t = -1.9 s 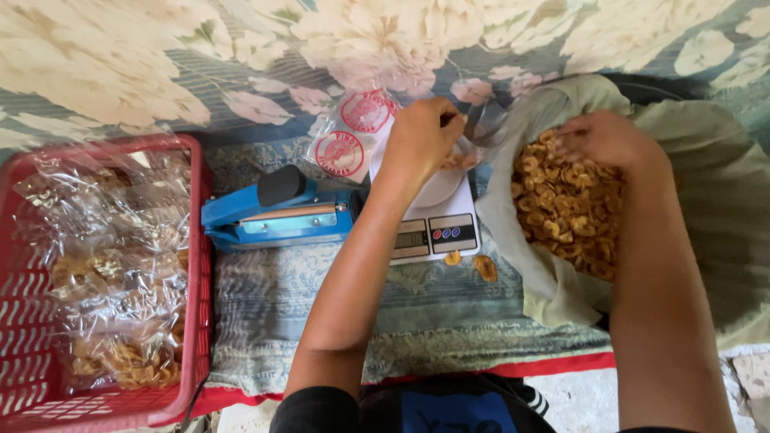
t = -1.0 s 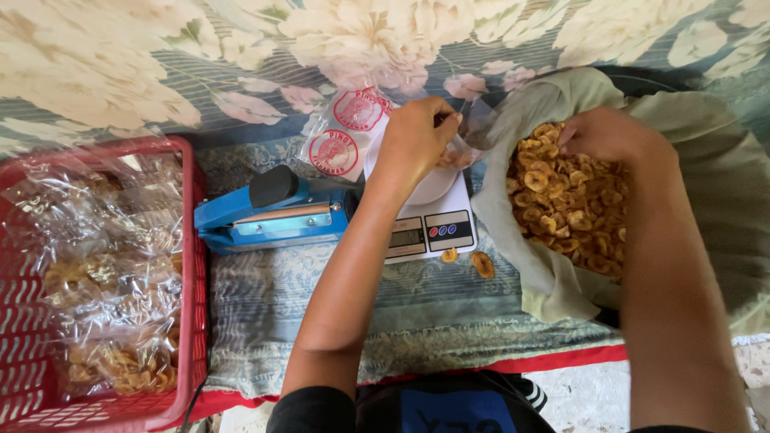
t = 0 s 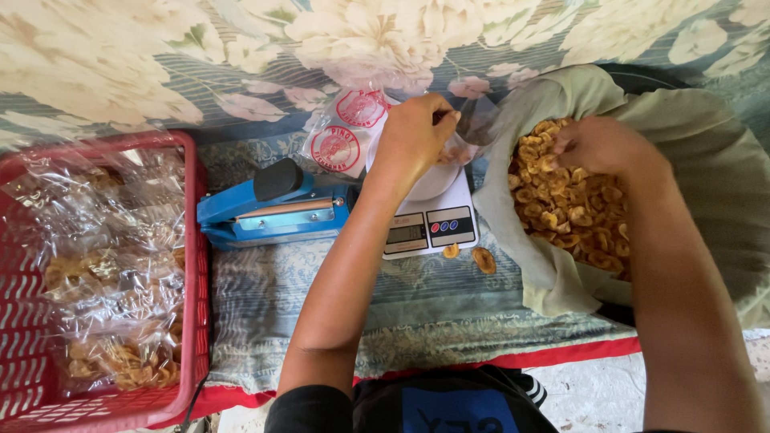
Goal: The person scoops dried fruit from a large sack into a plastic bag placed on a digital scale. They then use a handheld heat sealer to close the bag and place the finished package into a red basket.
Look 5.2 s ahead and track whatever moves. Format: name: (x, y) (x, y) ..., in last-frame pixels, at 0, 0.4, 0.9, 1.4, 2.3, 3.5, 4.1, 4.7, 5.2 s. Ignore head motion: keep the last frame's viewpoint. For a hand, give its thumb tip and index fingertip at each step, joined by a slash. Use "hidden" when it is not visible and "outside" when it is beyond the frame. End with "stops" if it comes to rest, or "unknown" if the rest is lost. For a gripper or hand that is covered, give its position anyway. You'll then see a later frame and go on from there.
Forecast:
clear plastic bag of banana chips: (464, 135) (467, 138) (461, 138) (474, 138) (457, 145) (456, 148) (447, 148) (455, 128) (460, 135)
dried banana chip: (549, 161) (486, 109) hidden hidden hidden hidden hidden hidden hidden
left hand: (456, 117)/(448, 117) (457, 116)/(454, 122) (447, 114)/(443, 117) (463, 117)/(456, 121) (457, 117)/(449, 125) (453, 107)/(437, 112) (440, 113)/(429, 119) (437, 97)/(425, 106) (446, 109)/(434, 114)
right hand: (551, 167)/(559, 157) (497, 117)/(502, 103) (489, 111)/(484, 100) (581, 155)/(606, 142) (550, 162)/(549, 150) (523, 114)/(522, 106) (450, 139)/(451, 128) (560, 192)/(568, 181) (517, 129)/(514, 117)

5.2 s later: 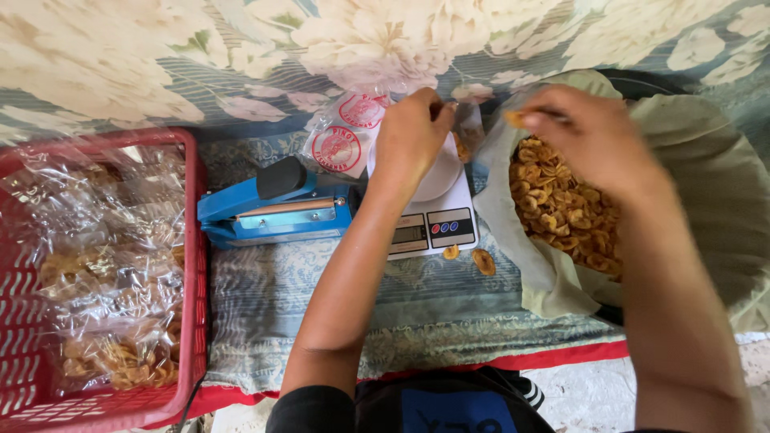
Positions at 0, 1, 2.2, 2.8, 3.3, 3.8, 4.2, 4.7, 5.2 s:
dried banana chip: hidden hidden hidden hidden (532, 150) (480, 127) hidden hidden hidden
left hand: (453, 106)/(441, 111) (458, 111)/(447, 124) (460, 111)/(446, 117) (461, 111)/(447, 116) (461, 114)/(449, 122) (463, 118)/(455, 126) stops
right hand: (524, 128)/(521, 116) (556, 158)/(559, 142) (475, 139)/(474, 131) (529, 204)/(552, 190) (552, 154)/(543, 148) (491, 133)/(493, 122) (489, 123)/(485, 110) (532, 184)/(538, 175) (478, 142)/(483, 131)

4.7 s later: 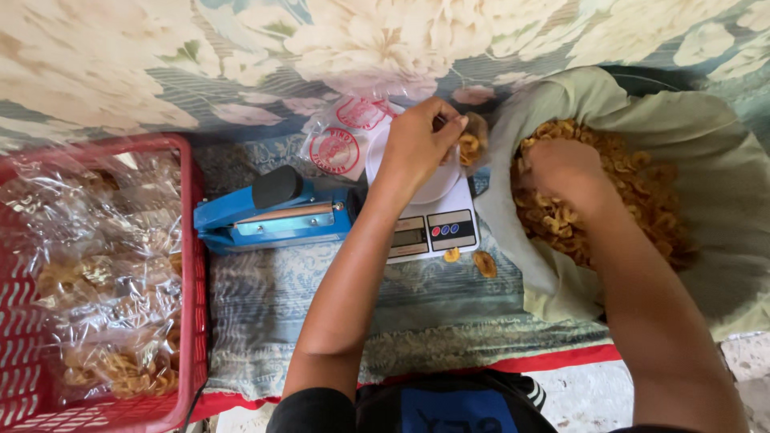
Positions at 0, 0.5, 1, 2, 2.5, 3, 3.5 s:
clear plastic bag of banana chips: (472, 141) (465, 148) (468, 140) (458, 148) (460, 150) (467, 132) (467, 145)
left hand: (465, 120)/(456, 128) (463, 120)/(452, 125) (456, 117)/(447, 126) (459, 123)/(450, 130) (456, 124)/(449, 128) (451, 114)/(442, 123) (462, 121)/(453, 131)
right hand: (530, 185)/(536, 175) (474, 146)/(479, 134) (543, 141)/(548, 135) (547, 169)/(551, 158) (472, 155)/(473, 145) (534, 140)/(529, 138) (565, 203)/(565, 190)

